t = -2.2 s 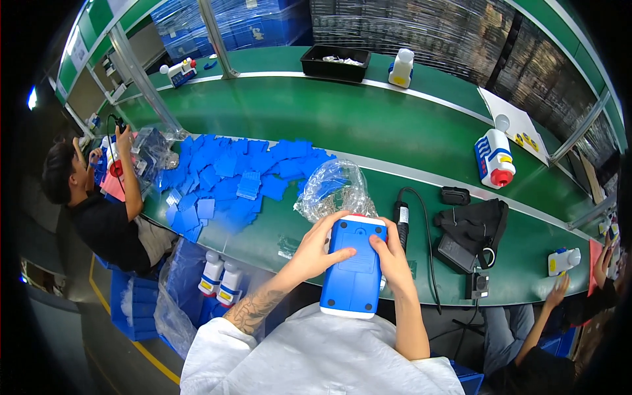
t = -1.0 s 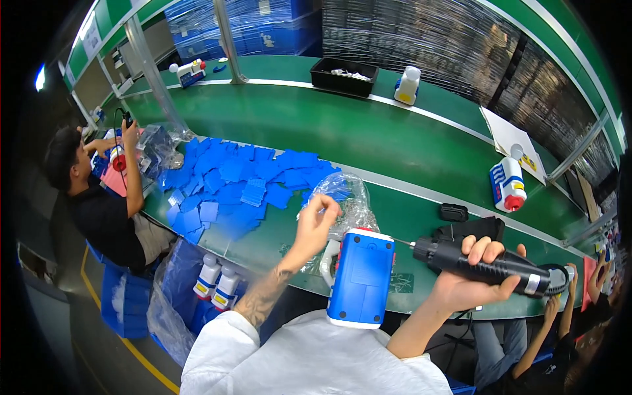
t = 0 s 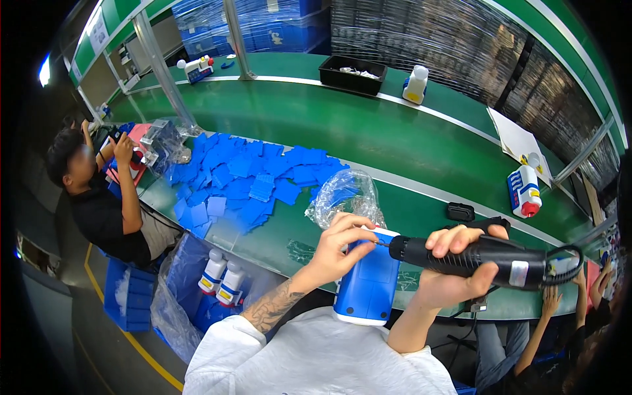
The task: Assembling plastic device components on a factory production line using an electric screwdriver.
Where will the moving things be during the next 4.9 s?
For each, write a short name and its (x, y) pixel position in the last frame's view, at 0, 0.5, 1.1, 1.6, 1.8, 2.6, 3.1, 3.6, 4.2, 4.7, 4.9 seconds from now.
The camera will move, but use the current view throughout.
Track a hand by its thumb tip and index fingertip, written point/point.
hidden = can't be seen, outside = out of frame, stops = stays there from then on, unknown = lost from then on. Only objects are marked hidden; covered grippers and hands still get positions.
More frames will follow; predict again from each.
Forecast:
blue and white toy bubble gun: (367, 278) (366, 277) (367, 279) (364, 277) (338, 272) (401, 197) (438, 142) (457, 157) stops
blue and white toy bubble gun: (231, 285) (231, 285) (231, 285) (231, 285) (231, 285) (231, 285) (231, 285) (231, 297) (188, 270) (347, 266) (386, 266)
black electric screwdriver: (468, 260) (440, 211) (429, 207) (454, 227) (483, 215) (406, 245) stops
left hand: (371, 249)/(374, 238) (375, 262)/(380, 239) (376, 262)/(375, 227) (369, 259)/(370, 226) (335, 254)/(333, 221) (393, 246)/(430, 263) (220, 262)/(217, 257) (245, 287)/(234, 275) (204, 286)/(179, 281) (313, 309)/(314, 312) (325, 299)/(339, 276)
right hand: (500, 271)/(494, 220) (432, 201)/(436, 185) (410, 200)/(417, 191) (452, 220)/(458, 195) (486, 193)/(491, 190) (481, 196)/(448, 190) (440, 144)/(453, 136) (488, 208)/(498, 193) (317, 325)/(304, 322) (401, 264)/(339, 254) (437, 280)/(390, 252)

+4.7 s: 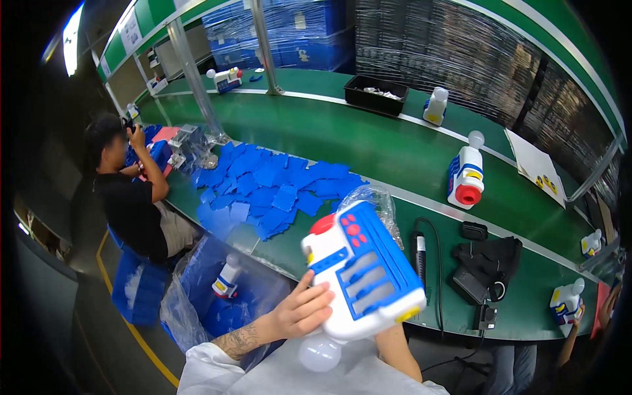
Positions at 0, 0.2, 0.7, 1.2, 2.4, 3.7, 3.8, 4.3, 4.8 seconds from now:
blue and white toy bubble gun: (360, 272) (397, 276) (372, 285) (376, 278) (370, 281) (376, 283) (378, 283) stops
black electric screwdriver: (420, 259) (420, 259) (420, 259) (420, 259) (420, 259) (420, 259) (420, 259) (432, 268) (481, 250)
left hand: (326, 310)/(327, 311) (338, 302)/(353, 281) (363, 297)/(351, 259) (356, 282)/(354, 252) (373, 258)/(379, 245) (363, 227)/(365, 220) (357, 231)/(360, 228) (359, 220)/(358, 221) (378, 235)/(379, 231)
right hand: (411, 273)/(354, 261) (445, 290)/(402, 264) (390, 303)/(396, 277) (392, 287)/(406, 264) (390, 285)/(409, 261) (420, 244)/(404, 238) (421, 245)/(402, 237) (426, 262)/(439, 257) (517, 264)/(512, 229)

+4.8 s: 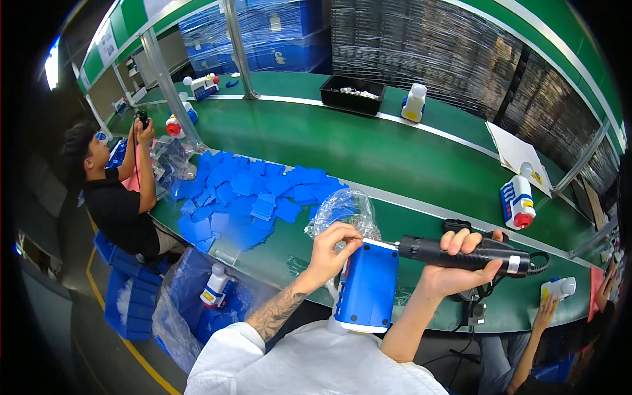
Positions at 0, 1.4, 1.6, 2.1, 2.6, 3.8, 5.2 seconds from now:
blue and white toy bubble gun: (367, 285) (363, 286) (364, 287) (363, 287) (361, 287) (394, 210) (402, 155)
blue and white toy bubble gun: (215, 287) (215, 287) (215, 287) (215, 287) (215, 287) (215, 287) (202, 294)
black electric screwdriver: (464, 256) (421, 224) (416, 218) (411, 215) (413, 214) (417, 280) (417, 280)
left hand: (358, 241)/(359, 237) (370, 267)/(370, 252) (369, 268)/(372, 244) (370, 269)/(368, 233) (368, 268)/(366, 235) (381, 253)/(396, 264) (204, 301)/(190, 299)
right hand: (504, 265)/(497, 229) (411, 215)/(425, 197) (405, 209)/(418, 193) (397, 208)/(408, 196) (397, 205)/(407, 195) (448, 227)/(433, 208) (357, 313)/(363, 292)

